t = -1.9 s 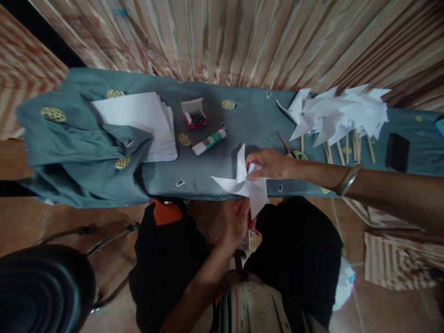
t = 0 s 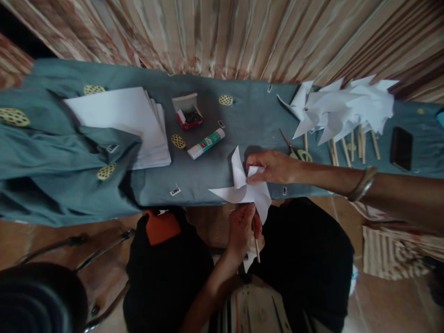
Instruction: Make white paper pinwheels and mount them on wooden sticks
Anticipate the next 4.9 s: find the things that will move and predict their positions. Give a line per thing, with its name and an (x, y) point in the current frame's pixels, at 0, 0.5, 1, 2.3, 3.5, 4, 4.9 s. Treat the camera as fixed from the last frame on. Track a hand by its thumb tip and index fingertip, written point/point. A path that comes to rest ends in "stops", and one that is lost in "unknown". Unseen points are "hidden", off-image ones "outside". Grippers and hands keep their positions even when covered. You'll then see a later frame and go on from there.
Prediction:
white paper pinwheel on a wooden stick: (246, 183) (257, 184) (275, 104) (297, 105) (306, 111) (301, 105) (303, 109)
left hand: (256, 201)/(259, 227) (267, 207)/(261, 228) (295, 145)/(276, 161) (282, 163)/(272, 157) (287, 165)/(276, 159) (284, 161)/(273, 157) (284, 165)/(274, 160)
right hand: (248, 182)/(251, 176) (287, 171)/(280, 154) (310, 157)/(284, 169) (342, 122)/(333, 119) (335, 125)/(321, 126) (326, 130)/(303, 135) (339, 123)/(329, 121)

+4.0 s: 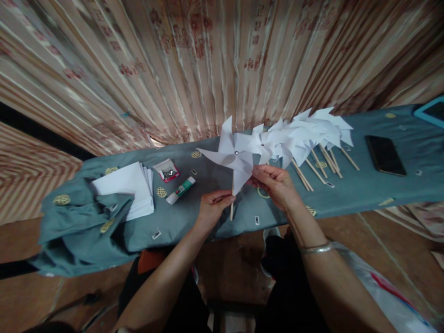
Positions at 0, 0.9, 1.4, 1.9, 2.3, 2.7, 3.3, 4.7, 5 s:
right hand: (251, 171)/(249, 173) (267, 161)/(268, 158) (259, 168)/(259, 168) (249, 175)/(248, 178) (242, 179)/(241, 183) (250, 172)/(248, 181) (261, 164)/(264, 162) (248, 175)/(246, 179) (242, 180)/(241, 182)

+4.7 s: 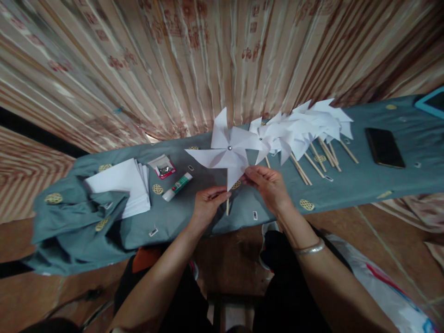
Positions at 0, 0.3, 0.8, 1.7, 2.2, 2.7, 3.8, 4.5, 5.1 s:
white paper pinwheel on a wooden stick: (230, 149) (230, 149) (231, 149) (233, 151) (231, 150) (232, 150) (214, 141) (227, 129) (260, 130)
left hand: (234, 194)/(229, 190) (234, 194)/(231, 189) (234, 194)/(230, 190) (235, 195)/(230, 190) (234, 194)/(230, 190) (235, 194)/(231, 190) (229, 183)/(225, 181) (231, 181)/(228, 177) (234, 185)/(232, 181)
right hand: (245, 170)/(243, 174) (239, 175)/(238, 178) (240, 179)/(236, 183) (254, 167)/(258, 164) (250, 170)/(252, 174) (238, 180)/(241, 185) (227, 190)/(229, 195) (234, 186)/(237, 191) (273, 172)/(272, 176)

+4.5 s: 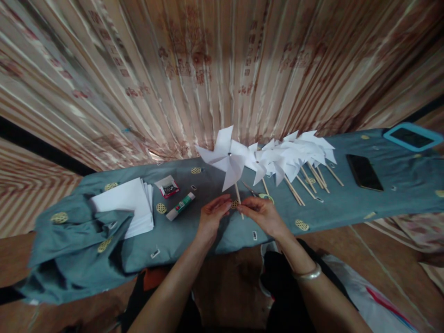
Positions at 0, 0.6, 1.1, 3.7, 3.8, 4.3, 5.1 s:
white paper pinwheel on a wooden stick: (230, 155) (257, 154) (258, 159) stops
black smartphone: (364, 172) (364, 172) (364, 172) (379, 205) (391, 224) outside hidden
left hand: (234, 203)/(230, 198) (236, 206)/(234, 202) (237, 208)/(236, 205) (242, 226)/(248, 217) (242, 227)/(248, 218) outside/(279, 311) outside
right hand: (236, 207)/(239, 211) (270, 193)/(270, 196) (270, 193)/(272, 196) (387, 212)/(383, 218) (399, 225)/(384, 229) outside/(309, 318) outside

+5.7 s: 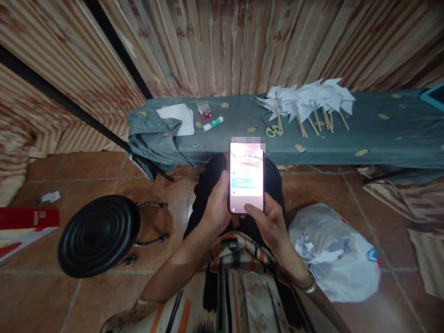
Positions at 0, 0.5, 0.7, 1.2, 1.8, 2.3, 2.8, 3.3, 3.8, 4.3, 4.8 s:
black smartphone: (246, 178) (247, 178) (247, 179) (251, 181) (253, 181) (253, 182) (262, 187) (261, 187) (262, 186) (262, 185) (255, 182)
left hand: (227, 167)/(247, 167) (227, 168)/(249, 170) (228, 167)/(246, 169) (232, 168)/(249, 171) (233, 168)/(251, 171) (235, 169)/(251, 175) (240, 174)/(256, 180) stops
right hand: (243, 204)/(243, 192) (242, 204)/(242, 195) (246, 203)/(243, 197) (265, 191)/(264, 172) (260, 194)/(253, 176) (263, 190)/(258, 174) (276, 174)/(271, 156) (279, 174)/(270, 157) (278, 173)/(270, 158) (278, 172)/(270, 157) (266, 189)/(261, 172)

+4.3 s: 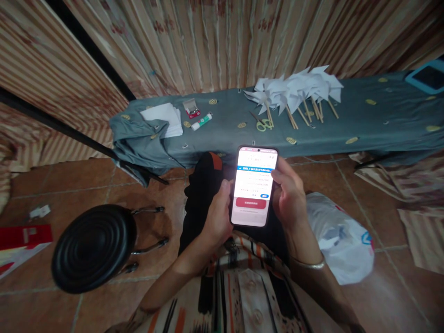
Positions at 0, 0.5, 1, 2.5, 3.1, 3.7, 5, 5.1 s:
black smartphone: (253, 186) (245, 183) (244, 183) (245, 183) (238, 177) stops
right hand: (268, 171)/(260, 156) (258, 190)/(251, 172) (255, 189)/(249, 175) (255, 192)/(249, 172) (254, 202)/(249, 174) (253, 201)/(247, 176) stops

